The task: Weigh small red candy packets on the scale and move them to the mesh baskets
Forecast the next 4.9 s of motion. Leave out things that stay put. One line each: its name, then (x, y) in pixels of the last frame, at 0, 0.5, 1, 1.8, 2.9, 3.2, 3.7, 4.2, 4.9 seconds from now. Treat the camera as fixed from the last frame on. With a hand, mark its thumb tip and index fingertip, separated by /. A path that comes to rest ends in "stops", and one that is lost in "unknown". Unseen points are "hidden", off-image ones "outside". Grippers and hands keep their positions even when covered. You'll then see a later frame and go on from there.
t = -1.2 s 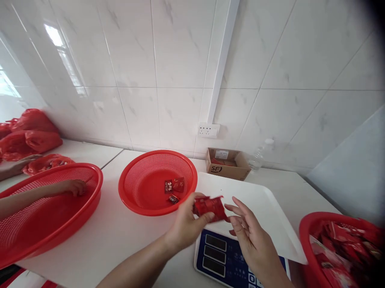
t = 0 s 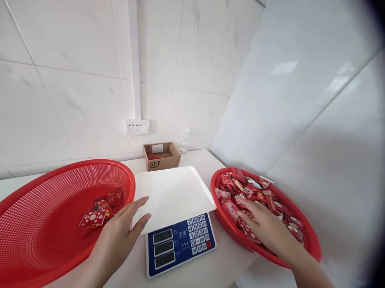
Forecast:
pink candy packet: hidden hidden (223, 191) (185, 188) (165, 208) stops
red candy packet with white label: hidden hidden hidden (176, 195) (150, 208) stops
left hand: (146, 213)/(147, 200) (141, 217)/(143, 204) (143, 218)/(146, 204) (146, 220)/(150, 205) (153, 223)/(151, 209) (152, 218)/(152, 209) (149, 217)/(150, 207) (149, 217)/(151, 208) (157, 227)/(162, 217)
right hand: (240, 209)/(234, 198) (226, 195)/(222, 187) (224, 190)/(224, 194) (181, 184)/(186, 185) (216, 201)/(210, 188) (248, 205)/(247, 191) (253, 193)/(247, 189) (227, 200)/(226, 196) (215, 182)/(218, 187)

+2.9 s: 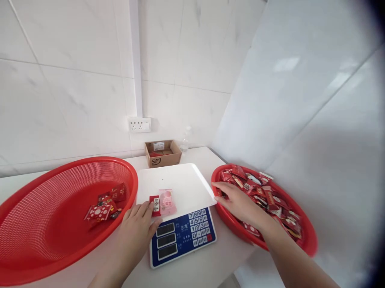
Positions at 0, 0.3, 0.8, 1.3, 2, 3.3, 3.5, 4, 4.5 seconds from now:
long dark red candy packet: hidden hidden hidden hidden hidden (175, 189) (175, 189) (185, 189) (177, 190)
left hand: (156, 216)/(154, 204) (155, 211)/(155, 203) (152, 210)/(153, 201) (152, 210)/(154, 201) (160, 220)/(165, 210) (158, 221)/(161, 208) (158, 220)/(160, 208) stops
right hand: (217, 195)/(211, 184) (248, 200)/(247, 186) (253, 188)/(247, 184) (227, 196)/(226, 191) (215, 177)/(218, 182) (180, 189)/(172, 186) (179, 188)/(171, 185) (153, 190)/(153, 188) (181, 192)/(175, 186)

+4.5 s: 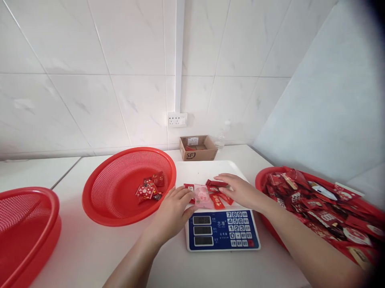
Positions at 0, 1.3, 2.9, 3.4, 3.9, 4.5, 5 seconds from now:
small dark red candy with silver ends: hidden hidden (296, 191) (226, 188) (218, 189) stops
left hand: (195, 206)/(198, 197) (198, 212)/(201, 202) (189, 197)/(192, 191) (191, 199)/(193, 192) (189, 198)/(191, 192) (177, 219)/(179, 209) (207, 236)/(203, 207)
right hand: (220, 187)/(212, 180) (224, 201)/(216, 193) (285, 189)/(284, 187) (228, 190)/(223, 188) (244, 198)/(237, 192) (261, 230)/(254, 222) (244, 227)/(238, 213)

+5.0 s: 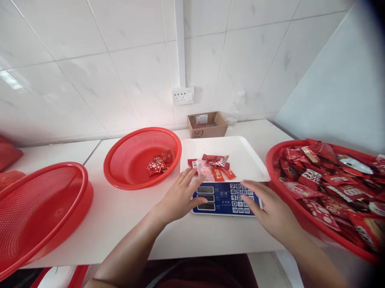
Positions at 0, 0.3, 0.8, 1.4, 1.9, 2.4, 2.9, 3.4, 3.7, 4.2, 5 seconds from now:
left hand: (205, 200)/(204, 178) (212, 189)/(205, 165) (207, 188)/(202, 166) (203, 185)/(200, 167) (205, 186)/(203, 166) (202, 186)/(203, 172) (173, 181)/(175, 174) (167, 197)/(169, 191) (172, 201)/(173, 194) (176, 204)/(177, 195) (175, 205)/(177, 197)
right hand: (243, 194)/(240, 183) (226, 175)/(228, 160) (217, 164)/(217, 152) (220, 166)/(217, 156) (221, 165)/(217, 155) (221, 170)/(215, 157) (254, 186)/(251, 178) (265, 201)/(260, 193) (324, 198)/(313, 185) (329, 184)/(313, 174) (297, 167)/(295, 168)

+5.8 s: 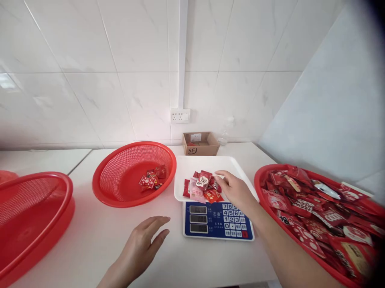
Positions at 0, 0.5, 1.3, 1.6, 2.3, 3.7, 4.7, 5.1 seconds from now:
red mesh basket: (30, 222) (30, 222) (30, 222) (30, 222) (30, 222) (127, 171) (135, 175) (135, 175)
pink candy packet: (196, 190) (196, 190) (196, 190) (196, 190) (196, 190) (196, 190) (159, 165) (143, 192)
orange-red candy packet with white lettering: (213, 196) (213, 196) (213, 196) (213, 196) (213, 196) (213, 196) (210, 195) (207, 191)
left hand: (166, 230)/(170, 220) (171, 226)/(175, 217) (217, 200)/(215, 179) (230, 201)/(220, 176) (206, 178)/(202, 165) (141, 194)/(145, 191) (156, 163)/(162, 166) (183, 192)/(194, 192)
right hand: (218, 176)/(216, 177) (245, 242)/(242, 243) (213, 262)/(213, 273) stops

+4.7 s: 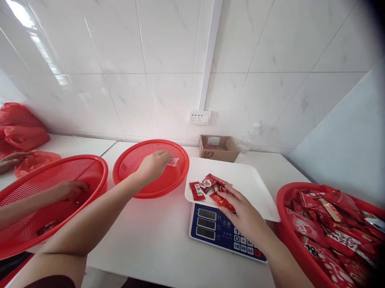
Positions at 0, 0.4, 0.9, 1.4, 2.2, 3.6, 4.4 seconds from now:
pink candy packet: (173, 162) (154, 186) stops
red candy packet with white label: (197, 190) (199, 195) (182, 187) (168, 181) stops
orange-red candy packet with white lettering: (221, 201) (218, 197) (219, 195) (219, 195) (222, 199) hidden (154, 182)
long dark red candy packet: (219, 181) (219, 181) (219, 181) (219, 181) (219, 181) (214, 177) (211, 176)
red candy packet with white heart: (207, 184) (207, 184) (207, 184) (207, 184) (157, 171) stops
left hand: (171, 160)/(176, 163) (193, 192)/(205, 195) (188, 174)/(186, 172) (209, 192)/(211, 185) (216, 191)/(221, 192) (175, 179)/(175, 178) (170, 194)/(173, 188)
right hand: (220, 204)/(216, 192) (221, 199)/(215, 195) (223, 198)/(216, 194) (226, 197)/(219, 196) (229, 199)/(222, 199) (221, 183)/(217, 180) (213, 178)/(206, 172)

